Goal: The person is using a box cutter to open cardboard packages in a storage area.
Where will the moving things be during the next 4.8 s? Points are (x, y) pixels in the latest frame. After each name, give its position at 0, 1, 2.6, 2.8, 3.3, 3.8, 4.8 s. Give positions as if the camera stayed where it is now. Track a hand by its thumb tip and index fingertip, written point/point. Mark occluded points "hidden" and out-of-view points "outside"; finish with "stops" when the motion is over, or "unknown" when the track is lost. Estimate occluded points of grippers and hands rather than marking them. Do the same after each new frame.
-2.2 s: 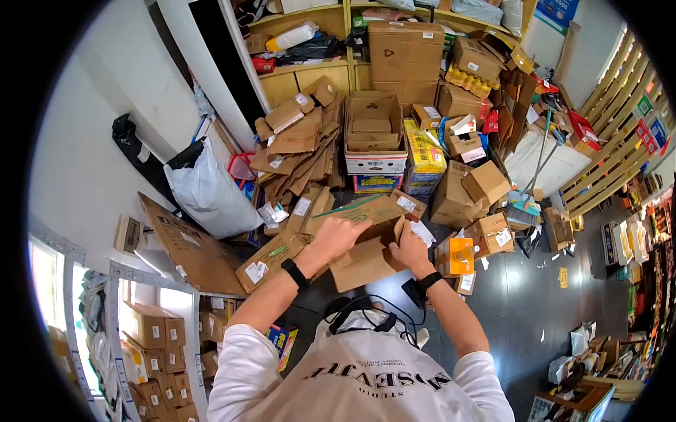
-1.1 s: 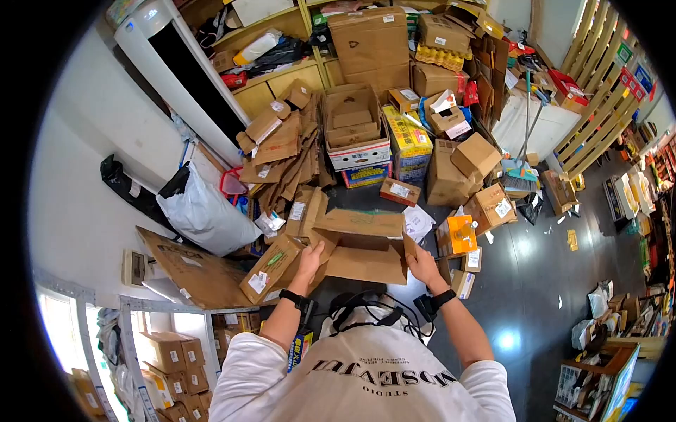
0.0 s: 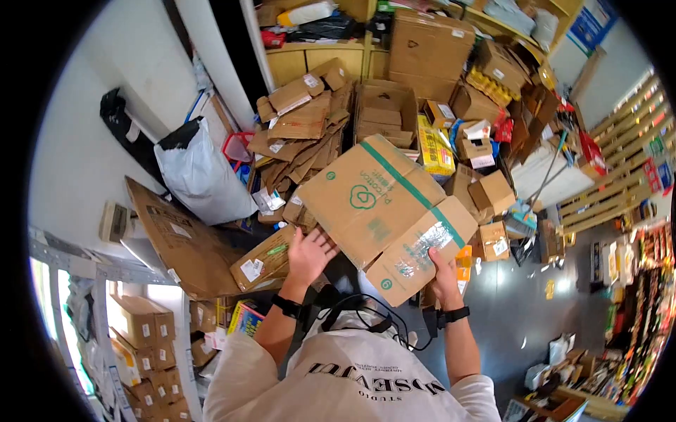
cardboard box with green print and tape: (382, 216) (292, 213) (312, 104) stops
left hand: (301, 227)/(319, 219) (254, 225)/(267, 224) (260, 285)/(262, 295) (261, 294)/(261, 295) (274, 269)/(274, 269) (344, 227)/(337, 234) (406, 113)/(404, 116)
right hand: (430, 248)/(429, 238) (325, 220)/(323, 216) (390, 226)/(391, 230) (409, 245)/(407, 249) (425, 283)/(422, 284) (470, 249)/(468, 252) (483, 229)/(481, 230)

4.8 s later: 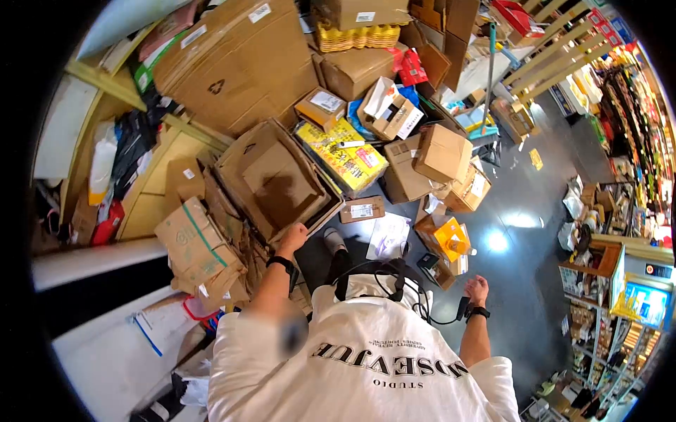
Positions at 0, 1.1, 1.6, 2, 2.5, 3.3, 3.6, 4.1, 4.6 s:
plain brown taped cardboard box: (444, 154) hidden hidden (419, 126) (383, 152) (460, 178) (475, 198) (416, 217) (324, 299)

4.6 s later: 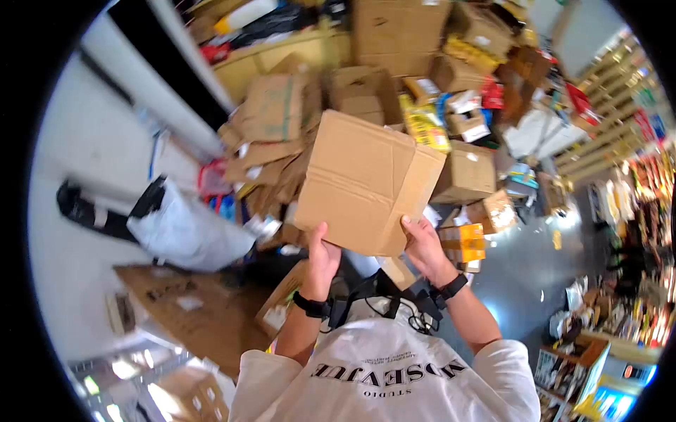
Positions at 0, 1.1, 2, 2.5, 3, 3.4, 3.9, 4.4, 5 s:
plain brown taped cardboard box: (368, 185) (237, 330) (605, 272) (640, 269) (618, 214) (605, 239) (613, 256) (615, 255) (656, 222)
green box cutter: hidden (336, 248) (624, 301) (655, 283) (629, 213) (605, 241) (610, 264) (599, 266) (606, 247)
left hand: (314, 213)/(321, 199) (226, 385)/(193, 358) (543, 325)/(623, 223) (601, 297)/(662, 217) (600, 223)/(625, 170) (587, 252)/(616, 210) (595, 278)/(625, 234) (598, 277)/(629, 233) unknown
right hand: (410, 207)/(399, 194) (336, 253)/(334, 256) (626, 309)/(626, 285) (653, 292)/(657, 272) (631, 219)/(628, 206) (607, 250)/(606, 239) (609, 271)/(611, 257) (597, 271)/(601, 258) (604, 252)/(601, 246)

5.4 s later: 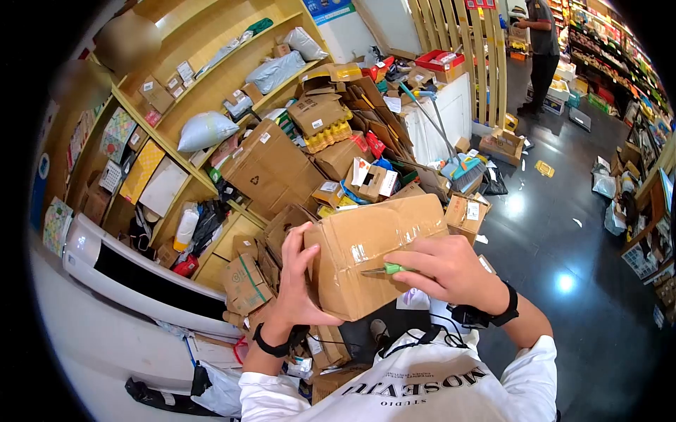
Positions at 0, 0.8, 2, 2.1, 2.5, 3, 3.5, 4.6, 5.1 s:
plain brown taped cardboard box: (375, 253) (374, 284) (376, 250) (377, 250) (378, 254) (351, 230) (344, 236) (368, 231) (361, 235)
green box cutter: (394, 269) (407, 279) (454, 215) (444, 213) (437, 222) (440, 203) (439, 198) (478, 210) (473, 232)
left hand: (348, 309)/(318, 241) (358, 328)/(346, 277) (353, 300)/(327, 249) (354, 302)/(327, 253) (369, 299)/(347, 254) (301, 280)/(292, 245) (289, 279)/(284, 259) (311, 267)/(307, 228) (301, 272)/(304, 235)
right hand: (399, 276)/(393, 260) (414, 282)/(405, 270) (435, 227)/(443, 212) (425, 228)/(431, 211) (419, 231)/(420, 219) (441, 196)/(431, 206) (442, 202)/(433, 200) (481, 215)/(470, 211) (473, 239)/(458, 228)

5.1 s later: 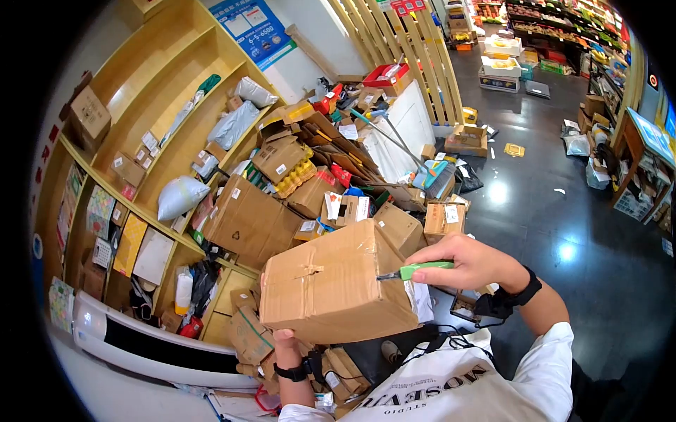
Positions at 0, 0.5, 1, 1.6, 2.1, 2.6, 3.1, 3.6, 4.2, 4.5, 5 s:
plain brown taped cardboard box: (336, 283) (336, 292) (334, 289) (348, 291) (351, 268) (320, 285) (325, 290) (331, 295) (336, 290) (325, 268) (346, 252)
green box cutter: (418, 270) (425, 276) (431, 270) (426, 262) (412, 228) (449, 186) (390, 252) (397, 250) (431, 242) (414, 279) (412, 278)
left hand: (289, 327)/(286, 293) (289, 327)/(271, 281) (290, 327)/(266, 278) (314, 340)/(273, 281) (340, 317)/(291, 271) (305, 328)/(256, 287) unknown
right hand: (418, 277)/(405, 268) (426, 284)/(415, 275) (433, 278)/(421, 271) (427, 268)/(422, 265) (411, 229)/(411, 224) (451, 188)/(445, 192) (391, 255)/(384, 252) (393, 253)/(391, 253) (423, 247)/(430, 237) (397, 277)/(400, 281) (387, 282)/(386, 276)

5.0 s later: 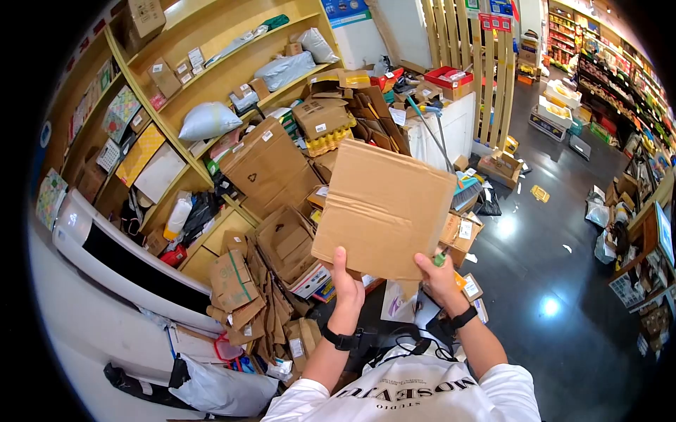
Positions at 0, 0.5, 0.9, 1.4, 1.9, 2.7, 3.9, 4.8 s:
plain brown taped cardboard box: (383, 211) (410, 240) (402, 240) (464, 217) (527, 235) (557, 287) (503, 236) (479, 221)
green box cutter: (439, 260) (484, 234) (504, 229) (528, 223) (573, 263) (585, 325) (531, 245) (518, 253)
left hand: (338, 247)/(328, 236) (370, 274)/(345, 229) (365, 277)/(401, 250) (401, 255)/(450, 234) (482, 255)/(532, 227) (513, 283)/(571, 279) (469, 255)/(514, 205) (462, 243)/(509, 207)
right hand: (415, 256)/(414, 250) (476, 232)/(460, 227) (486, 232)/(469, 226) (517, 223)/(504, 222) (566, 251)/(551, 251) (585, 316)/(572, 319) (532, 252)/(536, 242) (515, 257)/(514, 253)

